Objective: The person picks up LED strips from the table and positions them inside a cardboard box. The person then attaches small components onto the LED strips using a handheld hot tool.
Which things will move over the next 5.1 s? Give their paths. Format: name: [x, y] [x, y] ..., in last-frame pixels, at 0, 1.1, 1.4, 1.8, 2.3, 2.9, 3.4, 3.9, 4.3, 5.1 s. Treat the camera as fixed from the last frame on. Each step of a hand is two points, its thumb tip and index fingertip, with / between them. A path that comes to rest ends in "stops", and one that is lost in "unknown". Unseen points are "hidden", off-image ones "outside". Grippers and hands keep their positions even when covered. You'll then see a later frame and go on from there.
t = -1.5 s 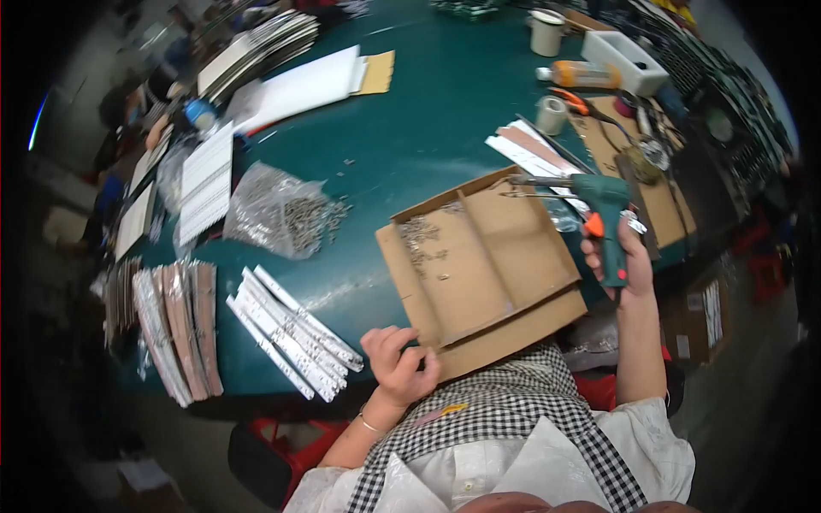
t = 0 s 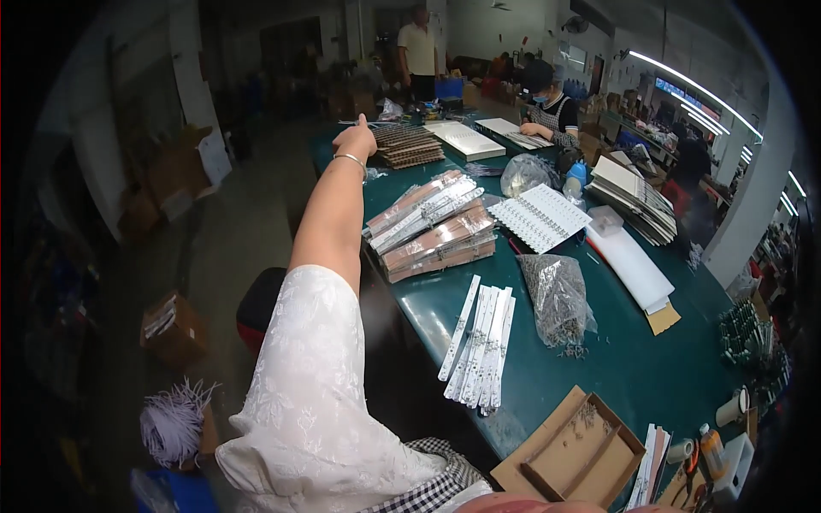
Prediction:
green soldering gun: hidden hidden hidden hidden outside outside outside [643, 491] [640, 505] outside
left hand: [366, 148]/[361, 114] [403, 138]/[405, 120] [506, 281]/[525, 261] [544, 472]/[539, 462] [548, 462]/[537, 455] [540, 460]/[529, 455] [524, 454]/[517, 451] [526, 453]/[518, 450] [538, 464]/[526, 458] [537, 464]/[527, 459]

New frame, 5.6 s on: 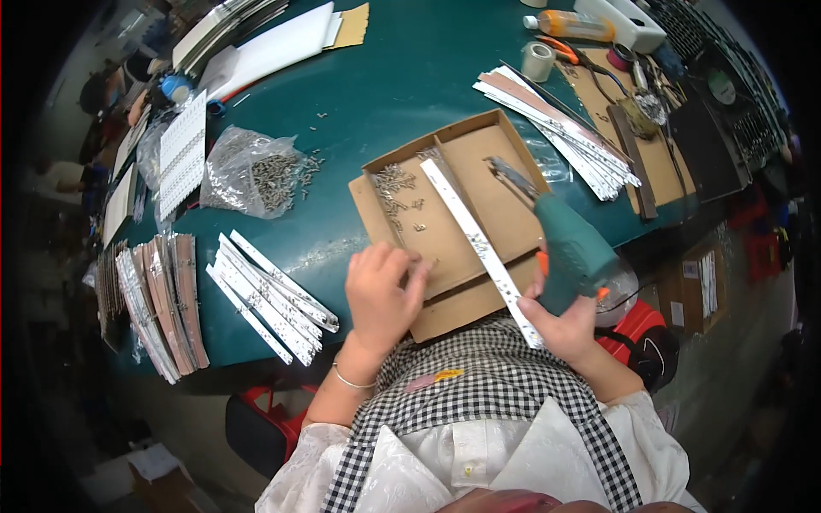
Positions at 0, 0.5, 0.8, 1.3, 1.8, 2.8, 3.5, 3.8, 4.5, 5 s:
green soldering gun: [570, 244] [571, 232] [548, 206] [480, 151] [487, 143] [485, 144] [667, 196] [745, 230] [574, 216] [556, 222]
white LED strip: [481, 246] [465, 248] stops
small metal component: hidden hidden hidden hidden hidden [453, 228] [414, 190] [412, 187] [414, 201] [417, 213]
left hand: [424, 261]/[415, 264] [416, 227]/[413, 223] [422, 221]/[418, 220] [446, 228]/[450, 199] [446, 227]/[444, 201] [461, 242]/[461, 218] [415, 195]/[410, 188] [414, 194]/[410, 184] [412, 207]/[408, 196] [415, 223]/[408, 212]
right hand: [520, 304]/[542, 247] [530, 284]/[542, 255] [515, 258]/[531, 232] [457, 222]/[465, 178] [460, 215]/[467, 162] [466, 224]/[468, 163] [682, 161]/[681, 128] [760, 230]/[749, 220] [535, 266]/[544, 215] [524, 277]/[531, 222]

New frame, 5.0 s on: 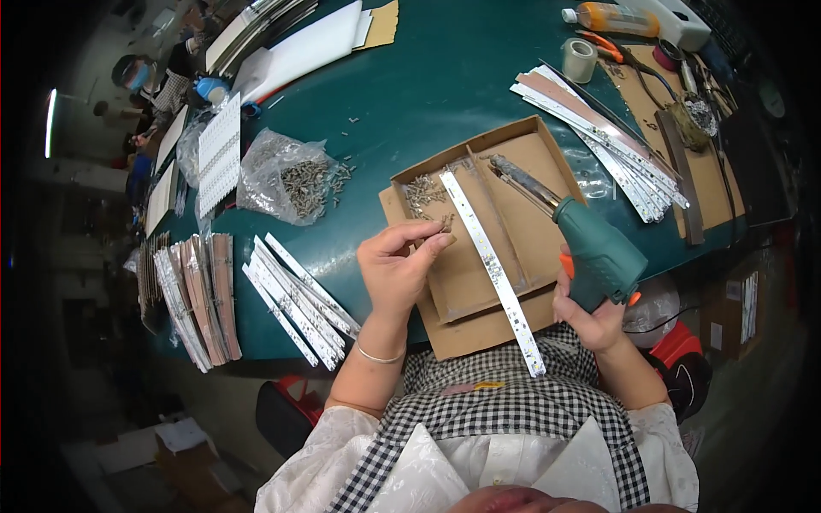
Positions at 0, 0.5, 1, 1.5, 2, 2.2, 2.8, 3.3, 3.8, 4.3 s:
green soldering gun: [594, 244] [566, 198] [552, 198] [541, 222] [548, 223] [590, 222] [586, 242] [584, 242] [581, 241] [559, 242]
small metal component: [448, 227] [481, 259] [491, 272] [494, 270] [492, 266] [479, 258] stops
left hand: [445, 237]/[438, 226] [477, 266]/[476, 261] [485, 281]/[485, 277] [488, 282]/[491, 274] [481, 273]/[482, 264] [466, 264]/[468, 253] [471, 260]/[474, 251] stops
right hand: [555, 300]/[568, 242] [519, 273]/[533, 230] [502, 265]/[514, 248] [501, 283]/[519, 227] [503, 274]/[518, 237] [527, 280]/[542, 226] [538, 300]/[552, 242] unknown

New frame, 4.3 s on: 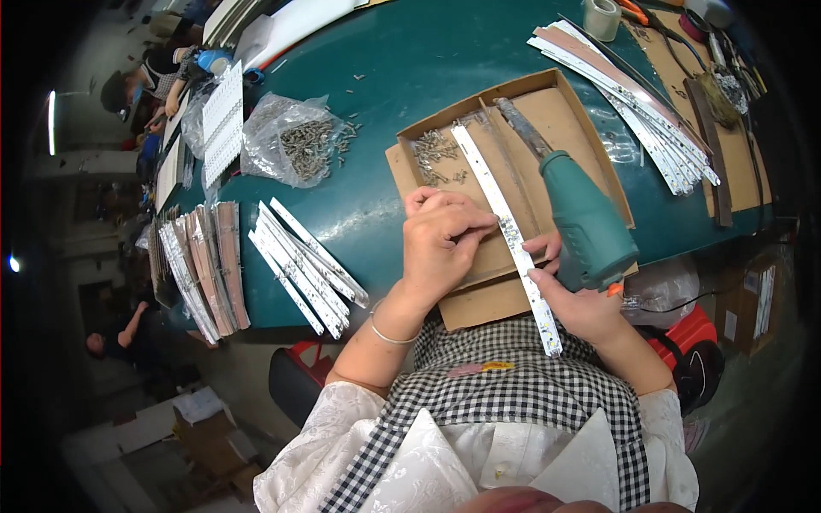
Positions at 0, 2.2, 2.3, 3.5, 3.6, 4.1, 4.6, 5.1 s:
green soldering gun: [581, 210] [574, 207] [575, 205] [581, 199] [584, 200] [581, 200] [602, 204] [664, 265]
right hand: [534, 274]/[542, 241] [532, 270]/[537, 239] [533, 270]/[538, 239] [535, 264]/[539, 236] [536, 264]/[541, 235] [536, 263]/[543, 233] [549, 265]/[564, 208] [623, 339]/[641, 267]

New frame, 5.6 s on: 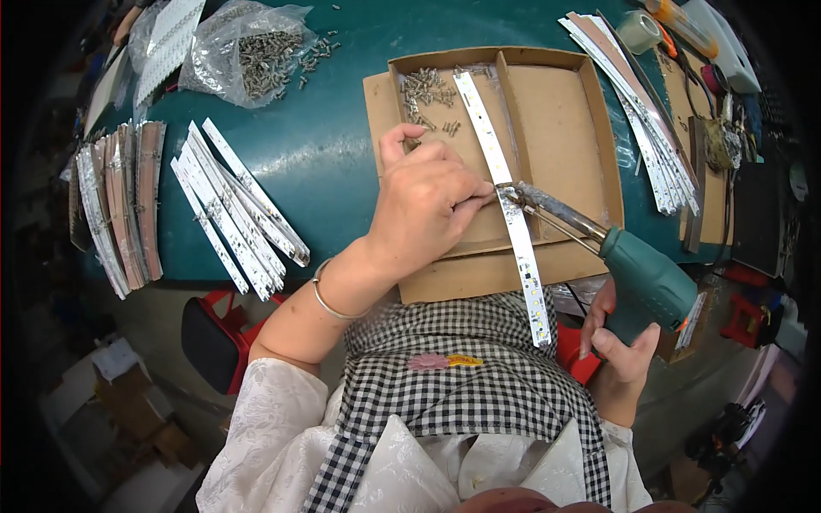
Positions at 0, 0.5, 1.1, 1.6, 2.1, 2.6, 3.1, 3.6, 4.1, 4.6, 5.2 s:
green soldering gun: [643, 274] [646, 271] [679, 270] [650, 268] [676, 266] [647, 264] [623, 234] [634, 248] [647, 271] [668, 244] [659, 233]
white LED strip: [509, 201] [509, 201] [509, 201] [509, 201] [509, 201] [509, 201] [505, 188] [518, 213] [482, 201] [281, 216] [236, 209]
left hand: [485, 194]/[483, 195] [484, 195]/[485, 196] [488, 194]/[488, 193] [488, 196]/[485, 194] [490, 195]/[486, 194] [488, 197]/[486, 195] [467, 217]/[470, 207] [510, 281]/[533, 271] [485, 283]/[498, 280] [303, 252]/[302, 255] [247, 237]/[245, 230]
right hand: [598, 332]/[610, 280] [598, 332]/[613, 277] [626, 333]/[640, 266] [606, 322]/[623, 271] [626, 331]/[634, 264] [577, 309]/[610, 241] [535, 285]/[580, 220] [538, 289]/[593, 229] [534, 312]/[594, 242] [575, 279]/[624, 219] [571, 266]/[618, 206]

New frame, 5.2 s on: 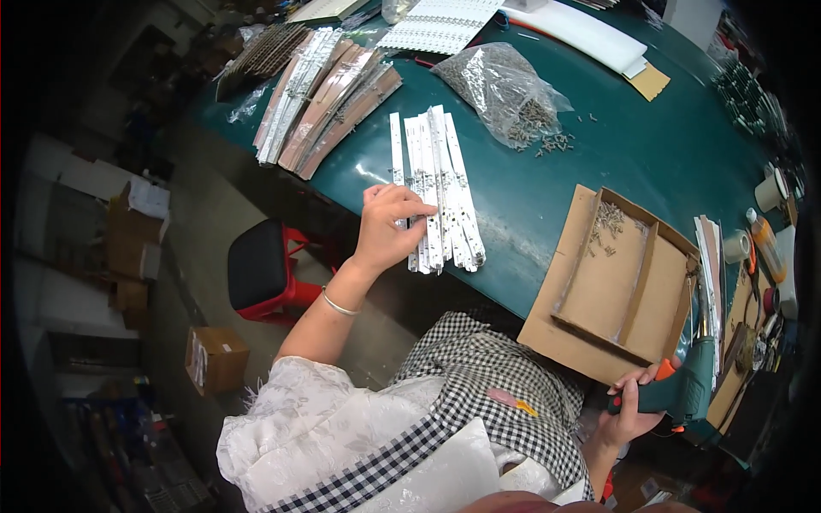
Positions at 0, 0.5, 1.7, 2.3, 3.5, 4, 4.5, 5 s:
green soldering gun: [691, 378] [708, 405] [738, 340] [673, 407] [694, 341] [685, 350] [670, 357] [661, 349]
white LED strip: hidden hidden [708, 305] [625, 325] [634, 312] [625, 312] [615, 310] [614, 311]
small metal component: hidden hidden hidden [586, 279] [619, 340] [615, 346] [612, 298] [611, 299]
left hand: [425, 218]/[433, 213] [519, 182]/[522, 175] [511, 151]/[508, 144] [577, 274]/[586, 268] [604, 338]/[616, 327] [602, 343]/[617, 339] [600, 293]/[611, 291] [598, 294]/[611, 292]
right hand: [631, 378]/[674, 354] [655, 394]/[696, 375] [712, 365]/[740, 348] [610, 413]/[655, 392] [615, 352]/[668, 318] [606, 354]/[657, 320] [606, 363]/[641, 335] [608, 354]/[629, 338]

